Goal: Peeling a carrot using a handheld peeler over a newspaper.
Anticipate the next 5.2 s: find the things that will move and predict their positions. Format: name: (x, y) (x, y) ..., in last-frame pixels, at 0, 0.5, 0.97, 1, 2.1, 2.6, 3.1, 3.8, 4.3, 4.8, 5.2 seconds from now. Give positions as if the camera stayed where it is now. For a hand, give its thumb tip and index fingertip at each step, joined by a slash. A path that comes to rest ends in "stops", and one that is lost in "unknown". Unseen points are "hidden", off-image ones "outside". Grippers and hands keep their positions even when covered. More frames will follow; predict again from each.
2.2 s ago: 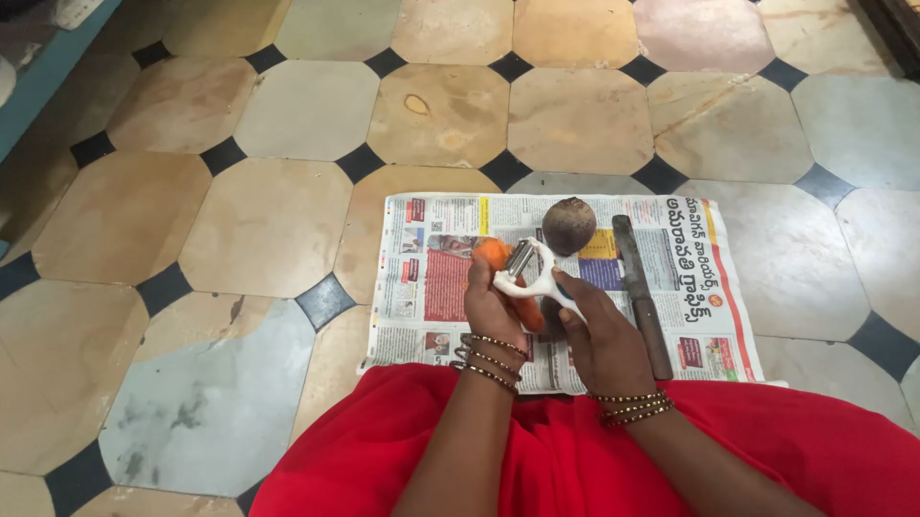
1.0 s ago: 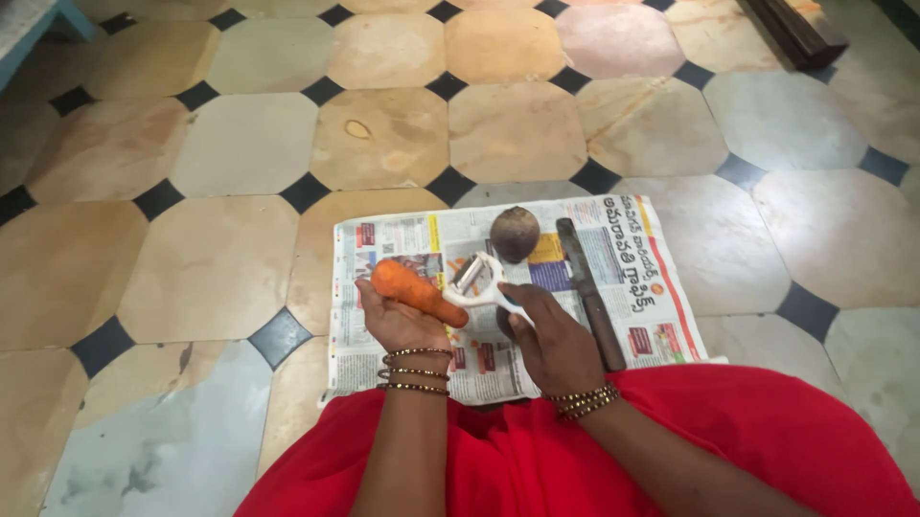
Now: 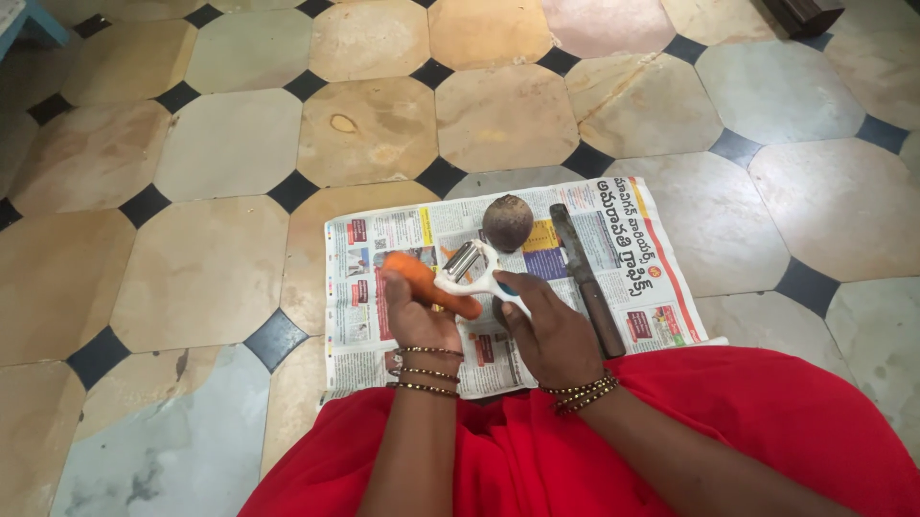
orange carrot: (430, 284) (433, 273) (441, 283) (452, 288) (460, 298) (396, 288) (439, 291) (417, 279) (454, 294) (409, 284) (443, 288)
white Y-shaped peeler: (482, 277) (477, 283) (476, 272) (475, 273) (471, 276) (468, 294) (468, 285) (473, 292) (478, 272) (469, 286) (473, 283)
left hand: (381, 272)/(413, 277) (395, 267)/(406, 258) (398, 269)/(416, 262) (408, 268)/(425, 261) (423, 259)/(447, 255) (352, 279)/(376, 262) (402, 266)/(422, 259) (379, 269)/(399, 260) (422, 258)/(437, 253) (364, 279)/(394, 261) (405, 269)/(426, 255)
right hand: (507, 307)/(501, 275) (503, 310)/(498, 281) (499, 305)/(497, 270) (498, 305)/(496, 271) (494, 304)/(492, 272) (492, 322)/(487, 291) (493, 313)/(492, 283) (498, 318)/(498, 288) (501, 301)/(500, 267) (494, 314)/(494, 282) (498, 312)/(495, 279)

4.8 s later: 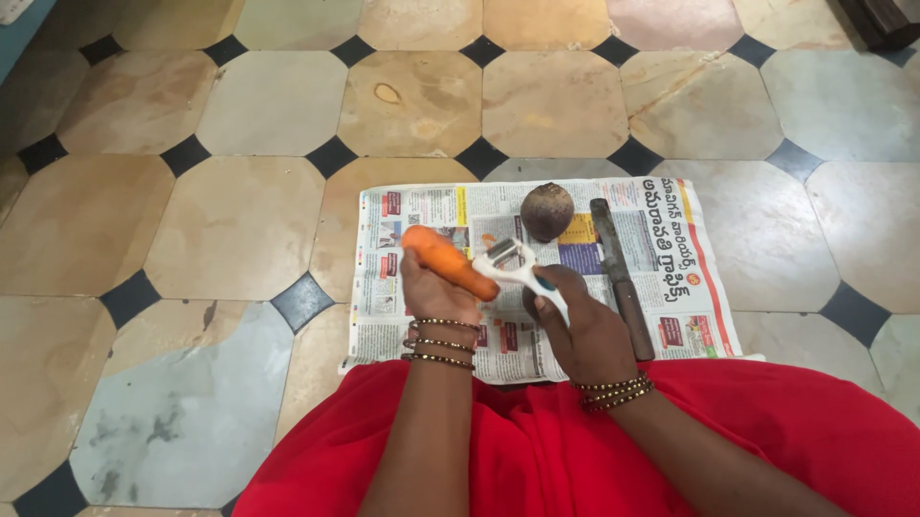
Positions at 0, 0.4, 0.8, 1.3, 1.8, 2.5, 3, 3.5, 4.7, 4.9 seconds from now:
orange carrot: (448, 263) (482, 270) (457, 262) (431, 259) (474, 268) (469, 267) (471, 270) (456, 261) (474, 276) (494, 273)
left hand: (405, 252)/(435, 238) (446, 246)/(468, 235) (422, 240)/(448, 237) (395, 244)/(414, 237) (442, 243)/(459, 239) (426, 246)/(457, 240) (438, 244)/(466, 241) (415, 242)/(443, 237) (447, 249)/(465, 242) (474, 241)/(488, 241)

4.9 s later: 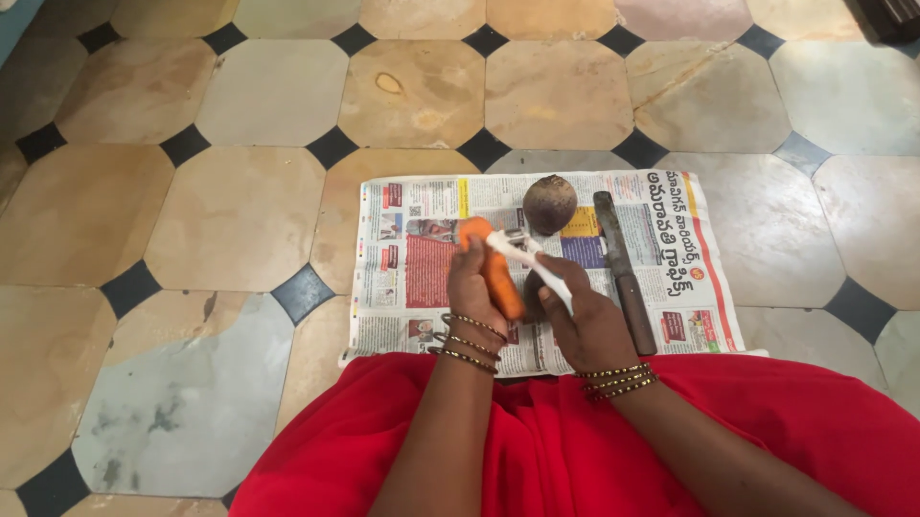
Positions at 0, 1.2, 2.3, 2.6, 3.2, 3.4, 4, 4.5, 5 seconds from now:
orange carrot: (492, 269) (438, 263) (460, 226) (470, 217) (475, 213) (476, 212) (458, 204) (462, 209) (471, 218)
white Y-shaped peeler: (528, 258) (506, 292) (536, 230) (537, 181) (511, 187) (502, 197) (494, 206) (506, 203) (512, 209)
left hand: (470, 236)/(485, 236) (403, 246)/(424, 239) (426, 208)/(437, 201) (436, 196)/(454, 191) (446, 194)/(457, 191) (446, 194)/(460, 190) (426, 189)/(443, 186) (430, 195)/(450, 191) (444, 198)/(461, 195)
right hand: (545, 294)/(544, 256) (532, 321)/(524, 289) (555, 267)/(560, 228) (561, 211)/(559, 179) (527, 216)/(533, 185) (522, 223)/(523, 193) (518, 242)/(514, 199) (531, 234)/(528, 193) (535, 241)/(530, 204)

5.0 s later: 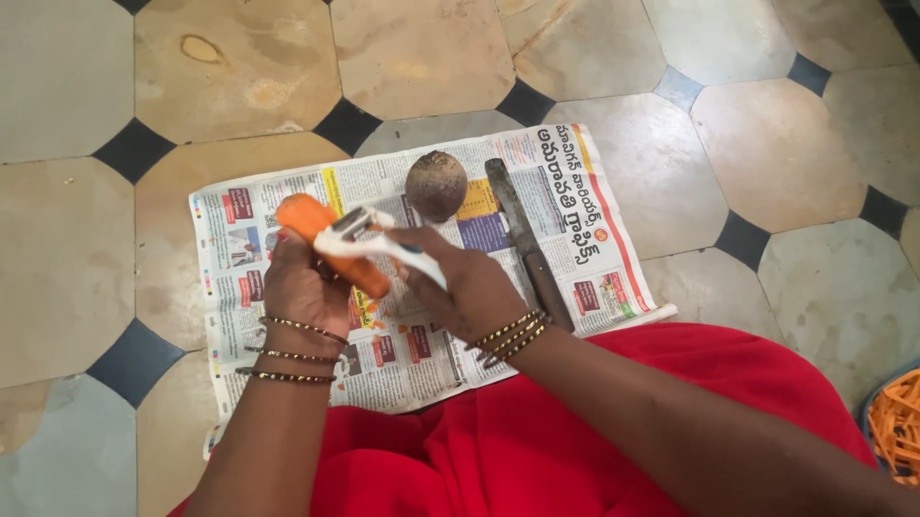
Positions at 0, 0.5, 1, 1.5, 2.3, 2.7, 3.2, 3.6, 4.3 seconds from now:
orange carrot: (332, 246) (325, 258) (258, 249) (343, 257) (354, 261) (329, 251) (273, 250) (353, 286) (323, 269)
white Y-shaped peeler: (374, 243) (383, 227) (358, 271) (370, 232) (368, 225) (365, 239) (356, 264) (381, 230) (372, 269)
left hand: (288, 227)/(314, 217) (268, 235)/(304, 225) (200, 243)/(256, 218) (295, 226)/(327, 216) (316, 227)/(343, 217) (282, 221)/(303, 210) (220, 234)/(261, 220) (307, 232)/(332, 230) (258, 250)/(295, 245)
right hand: (409, 280)/(396, 233) (411, 261)/(405, 216) (396, 296)/(374, 257) (402, 267)/(392, 218) (401, 263)/(392, 217) (404, 283)/(388, 230) (401, 299)/(371, 253) (410, 272)/(402, 225) (410, 306)/(387, 260)

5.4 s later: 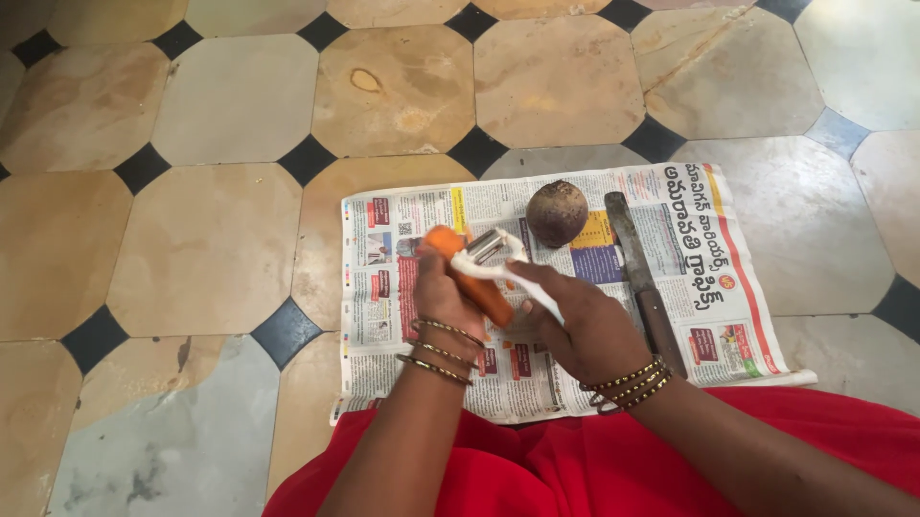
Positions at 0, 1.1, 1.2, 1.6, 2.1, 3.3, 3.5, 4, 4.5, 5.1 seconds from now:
orange carrot: (469, 276) (443, 262) (406, 254) (391, 246) (438, 265) (408, 254) (439, 263) (393, 251) (453, 267) (475, 274)
white Y-shaped peeler: (500, 266) (491, 271) (488, 284) (497, 280) (495, 260) (484, 263) (482, 276) (491, 276) (504, 246) (504, 263)
left hand: (425, 248)/(455, 236) (399, 234)/(432, 230) (359, 232)/(391, 226) (324, 237)/(364, 217) (379, 243)/(418, 231) (353, 233)/(390, 227) (399, 232)/(429, 232) (344, 237)/(373, 227) (414, 231)/(437, 224) (445, 235)/(479, 237)
right hand: (538, 315)/(515, 264) (523, 316)/(508, 274) (518, 326)/(503, 285) (523, 317)/(512, 275) (523, 303)/(515, 256) (517, 307)/(502, 263) (515, 321)/(497, 276) (522, 316)/(505, 275) (533, 290)/(523, 241) (533, 305)/(521, 262)

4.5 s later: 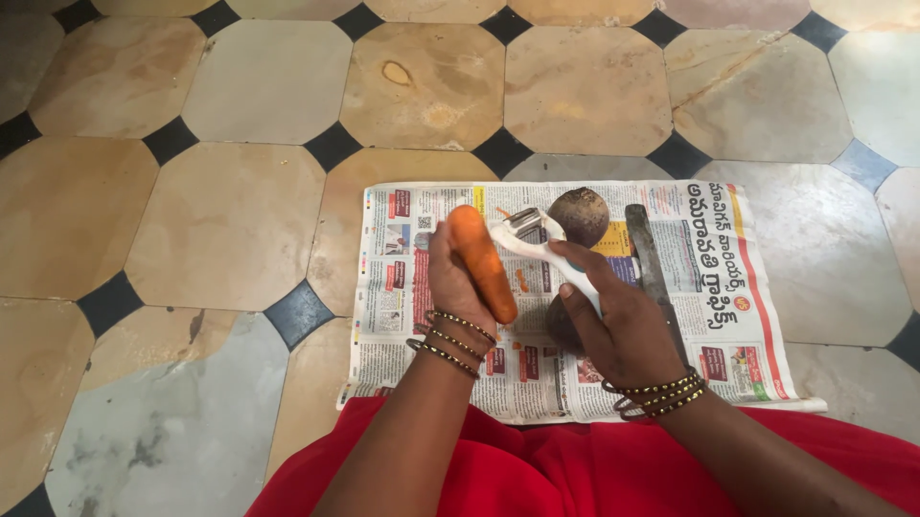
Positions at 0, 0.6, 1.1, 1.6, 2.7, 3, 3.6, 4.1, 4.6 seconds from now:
orange carrot: (482, 264) (501, 273) (443, 247) (482, 264) (515, 283) (515, 278) (457, 256) (507, 277) (501, 268)
white Y-shaped peeler: (540, 247) (537, 264) (541, 281) (572, 234) (548, 251) (541, 249) (548, 307) (548, 246) (524, 260)
left hand: (447, 225)/(469, 221) (476, 232)/(508, 237) (403, 227)/(427, 224) (441, 229)/(470, 234) (494, 239)/(519, 234) (489, 236)/(510, 227) (415, 225)/(445, 219) (475, 231)/(500, 232) (464, 225)/(489, 223)
right hand: (566, 293)/(560, 243) (563, 308)/(553, 264) (573, 316)/(562, 268) (600, 275)/(595, 224) (576, 299)/(569, 252) (564, 306)/(560, 247) (568, 332)/(570, 294) (577, 285)/(578, 237) (549, 310)/(549, 263)

